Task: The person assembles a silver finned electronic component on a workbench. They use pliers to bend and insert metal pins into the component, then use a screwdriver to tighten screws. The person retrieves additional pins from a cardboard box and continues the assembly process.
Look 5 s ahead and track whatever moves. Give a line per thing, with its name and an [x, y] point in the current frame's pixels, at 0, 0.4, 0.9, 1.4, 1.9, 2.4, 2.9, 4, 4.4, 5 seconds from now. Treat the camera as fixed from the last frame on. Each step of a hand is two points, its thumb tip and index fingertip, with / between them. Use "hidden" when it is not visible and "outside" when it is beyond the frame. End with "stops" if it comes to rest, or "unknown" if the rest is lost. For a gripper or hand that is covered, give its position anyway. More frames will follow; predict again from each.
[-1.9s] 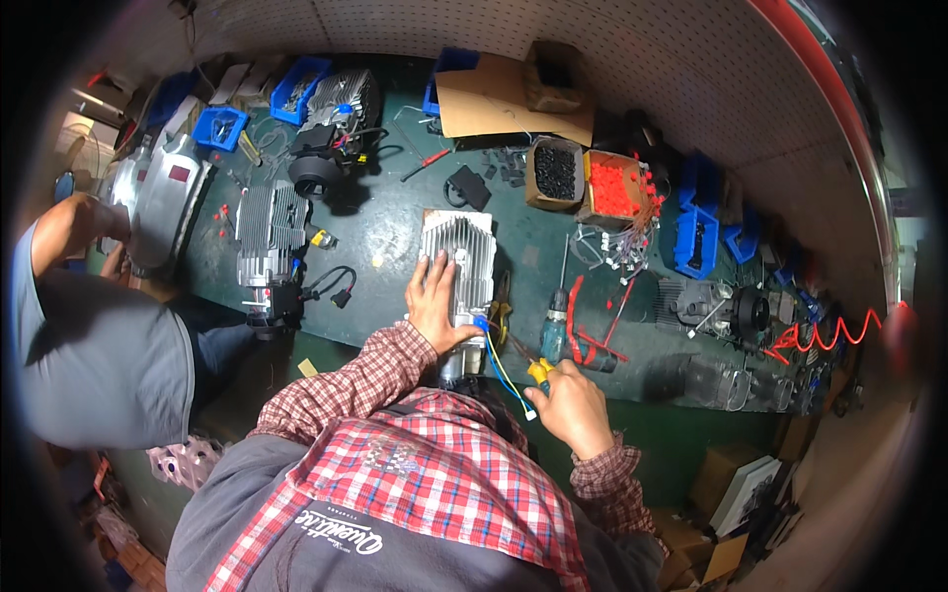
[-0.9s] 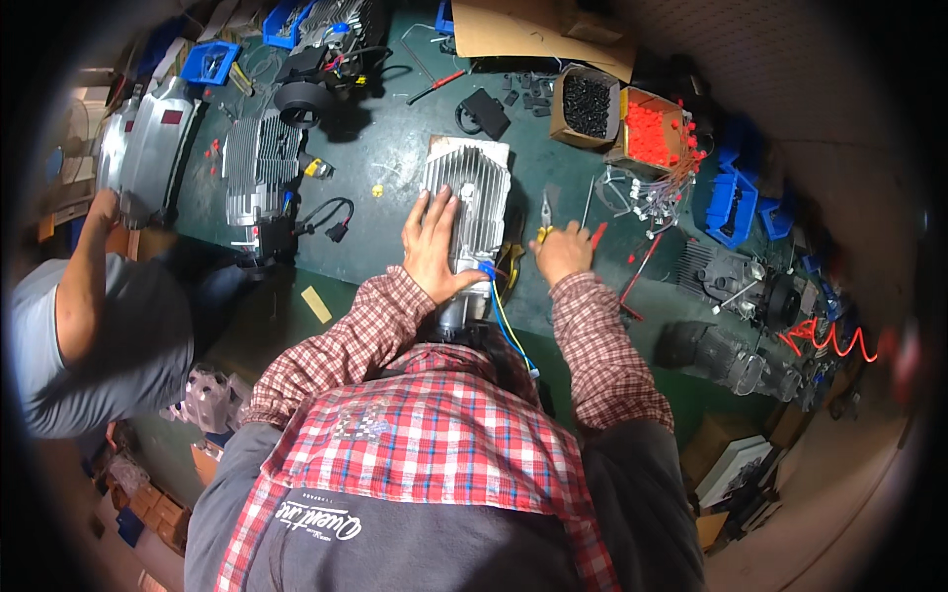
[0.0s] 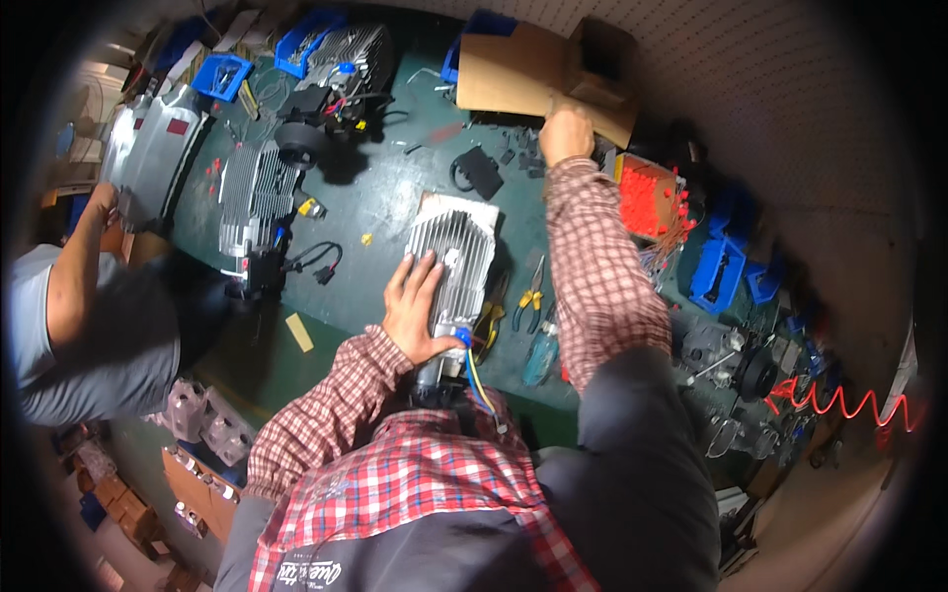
silver finned component: [453, 278] [453, 278] [445, 288] [449, 290] [446, 290] [448, 285] [435, 303] [447, 293] stops
bent metal pin: hidden [520, 252] [491, 230] [493, 212] [456, 267] [444, 285] hidden hidden hidden hidden
left hand: [462, 345]/[438, 264] [455, 239]/[453, 178] [466, 248]/[475, 175] [475, 246]/[484, 174] [465, 220]/[488, 178] [450, 299]/[489, 200] [448, 292]/[493, 202] [455, 293]/[482, 211] stops
right hand: [554, 116]/[562, 118] [532, 271]/[533, 262] [508, 263]/[510, 267] [509, 204]/[513, 204] [452, 323]/[448, 309] [442, 329]/[443, 308] [461, 264]/[465, 256] [451, 316]/[498, 289] [456, 315]/[505, 292] [512, 338]/[541, 323]

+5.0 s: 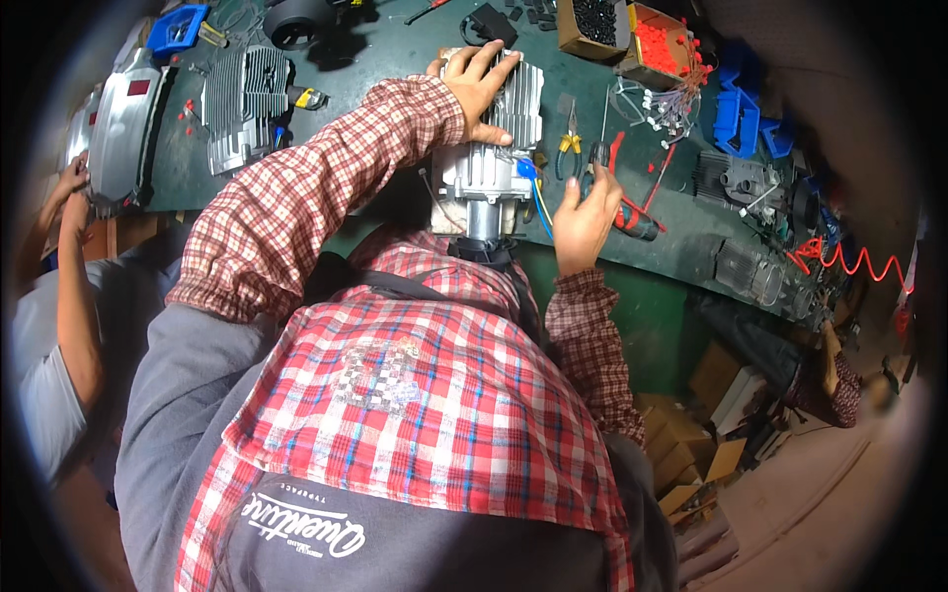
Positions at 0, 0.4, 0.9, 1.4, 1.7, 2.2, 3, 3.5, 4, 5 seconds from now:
left hand: [502, 140]/[515, 54] [494, 139]/[509, 56] [493, 141]/[504, 57] [490, 139]/[505, 60] [485, 143]/[498, 66] [493, 140]/[504, 66] [503, 138]/[515, 70] [500, 139]/[513, 73] [497, 139]/[524, 83] [490, 136]/[522, 81]
right hand: [566, 176]/[593, 157] [524, 170]/[535, 167] [542, 154]/[555, 158] [530, 147]/[540, 149] [537, 158]/[550, 148] [522, 201]/[542, 176] [507, 149]/[553, 130] [498, 156]/[541, 129] [493, 158]/[537, 130] [505, 163]/[505, 154]

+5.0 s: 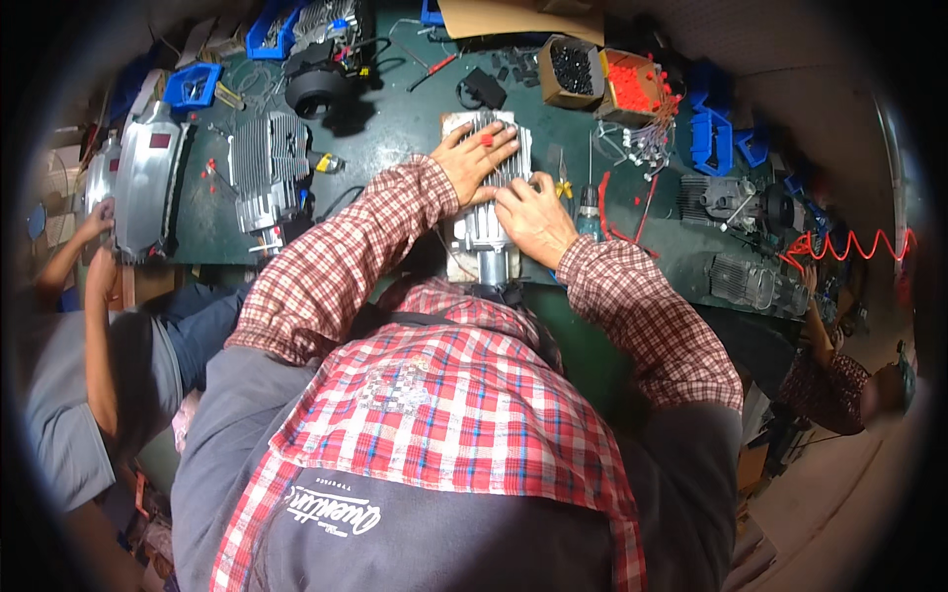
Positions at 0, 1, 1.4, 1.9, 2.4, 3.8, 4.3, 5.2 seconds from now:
yellow-handled needle-nose pliers: [563, 184] [563, 184] [561, 184] [594, 193] [532, 248] [530, 249] [528, 247] [605, 224]
left hand: [493, 193]/[516, 142] [489, 174]/[519, 147] [480, 191]/[501, 156] [472, 195]/[500, 155] [477, 191]/[510, 164] [481, 200]/[496, 151] [474, 198]/[493, 151] [465, 63]/[464, 62]
right hand: [507, 218]/[507, 210] [641, 207]/[642, 201] [534, 202]/[557, 195] [573, 205]/[592, 183] [512, 271]/[516, 236] [522, 263]/[522, 235] [522, 261]/[519, 232] [586, 234]/[597, 214]

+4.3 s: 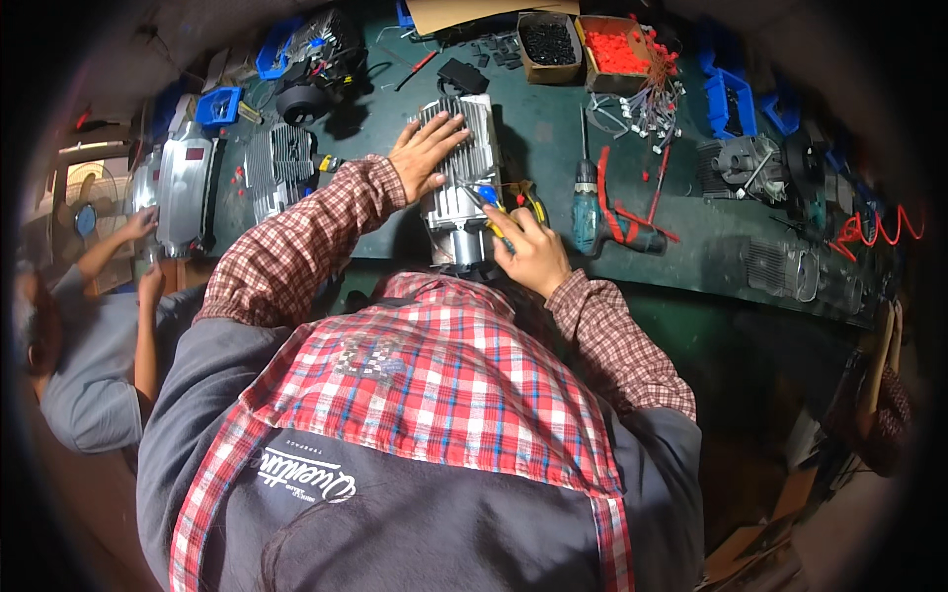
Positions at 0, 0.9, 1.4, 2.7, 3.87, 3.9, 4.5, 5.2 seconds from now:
yellow-handled needle-nose pliers: [493, 221] [577, 189] [568, 167] hidden hidden hidden hidden [522, 157]
bent metal pin: hidden hidden hidden hidden hidden hidden [585, 507] [438, 379]
left hand: [449, 179]/[464, 131] [411, 52]/[413, 51] [350, 60]/[344, 50] [487, 346]/[500, 331] [456, 471]/[467, 464] [455, 470]/[466, 463] [542, 478]/[548, 465] [441, 333]/[468, 321]
right hand: [501, 239]/[489, 207] [571, 206]/[585, 184] [561, 178]/[576, 161] [523, 500]/[516, 498] [564, 470]/[566, 467] [564, 467]/[565, 464] [593, 507]/[587, 503] [440, 417]/[439, 409]

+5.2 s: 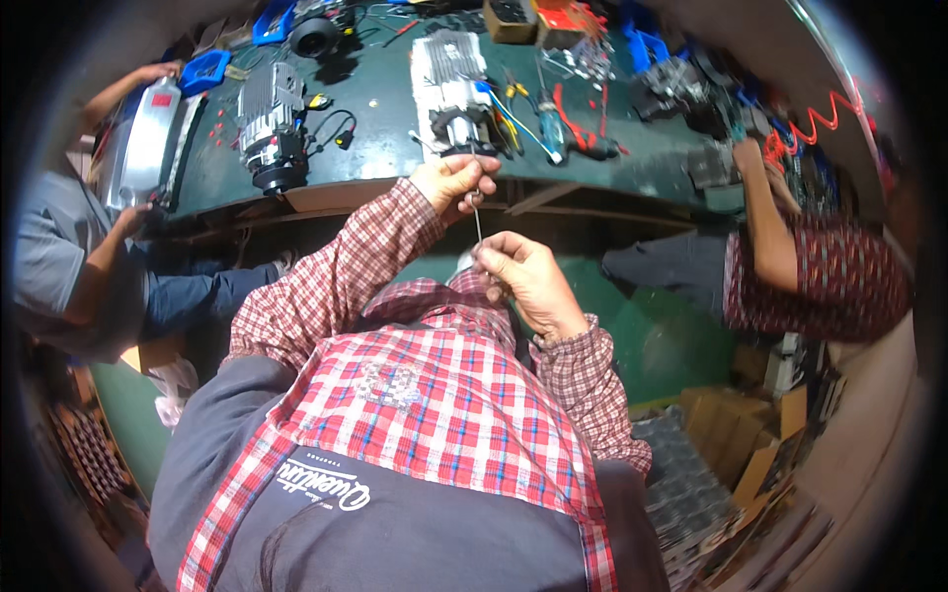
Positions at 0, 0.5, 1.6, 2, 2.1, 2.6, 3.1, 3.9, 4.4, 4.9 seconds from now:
silver finned component: [453, 92] [453, 92] [450, 99] [454, 103] [452, 104] [456, 104] [457, 101] outside stops
bent metal pin: [477, 216] [475, 73] [449, 49] [460, 70] [458, 72] [461, 48] [467, 16] [549, 152] [445, 162] [397, 190]
left hand: [481, 162]/[498, 164] [403, 80]/[401, 68] [446, 59]/[448, 28] [446, 55]/[452, 27] [447, 55]/[453, 28] [444, 63]/[449, 35] [439, 59]/[440, 35] [538, 126]/[546, 143] [435, 160]/[442, 171] [386, 185]/[385, 201]
right hand: [486, 250]/[479, 252] [481, 73]/[487, 80] [456, 35]/[468, 39] [468, 87]/[461, 81] [467, 90]/[461, 83] outside/[478, 2] outside [514, 190]/[524, 183] [557, 342]/[554, 340] [544, 277]/[540, 282]

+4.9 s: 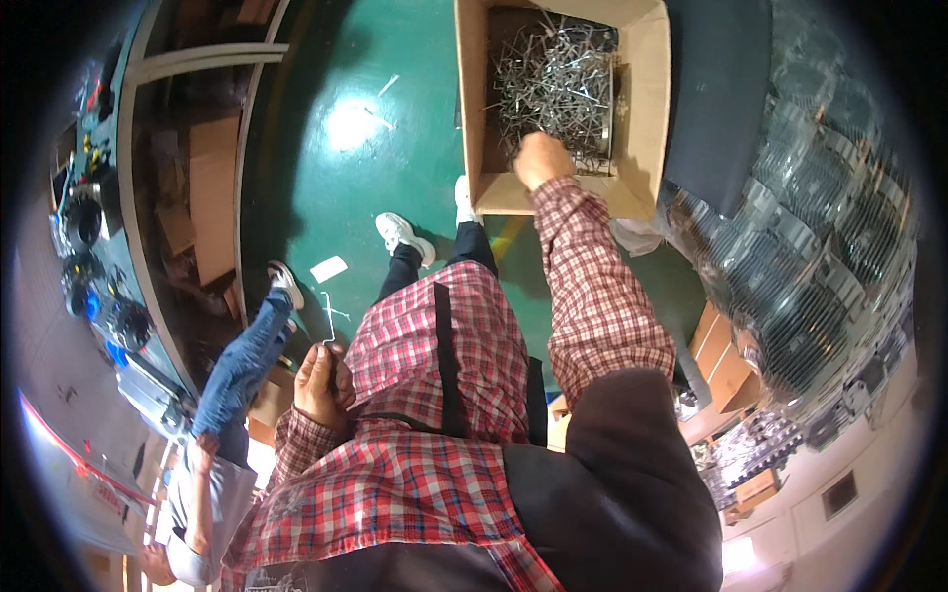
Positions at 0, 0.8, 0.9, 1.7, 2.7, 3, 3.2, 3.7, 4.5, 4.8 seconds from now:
bent metal pin: [329, 329] [350, 342] [348, 341] [346, 342] [342, 342] [343, 339] [343, 341] [341, 339] [264, 277] [262, 299]
bent metal pin: hidden hidden hidden hidden hidden [521, 138] [523, 141] [523, 135] [287, 277] [258, 319]
left hand: [321, 346]/[338, 350] [340, 358]/[359, 362] [341, 358]/[358, 362] [337, 360]/[354, 362] [334, 361]/[351, 363] [334, 358]/[350, 360] [333, 359]/[350, 361] [331, 358]/[347, 359] [259, 292]/[284, 256] [255, 314]/[277, 280]
right hand: [524, 151]/[525, 155] [488, 153]/[502, 154] [488, 154]/[505, 154] [506, 146]/[506, 135] [492, 137]/[495, 140] [519, 138]/[522, 146] [524, 142]/[524, 149] [524, 139]/[530, 150] [311, 301]/[322, 303] [276, 334]/[283, 333]

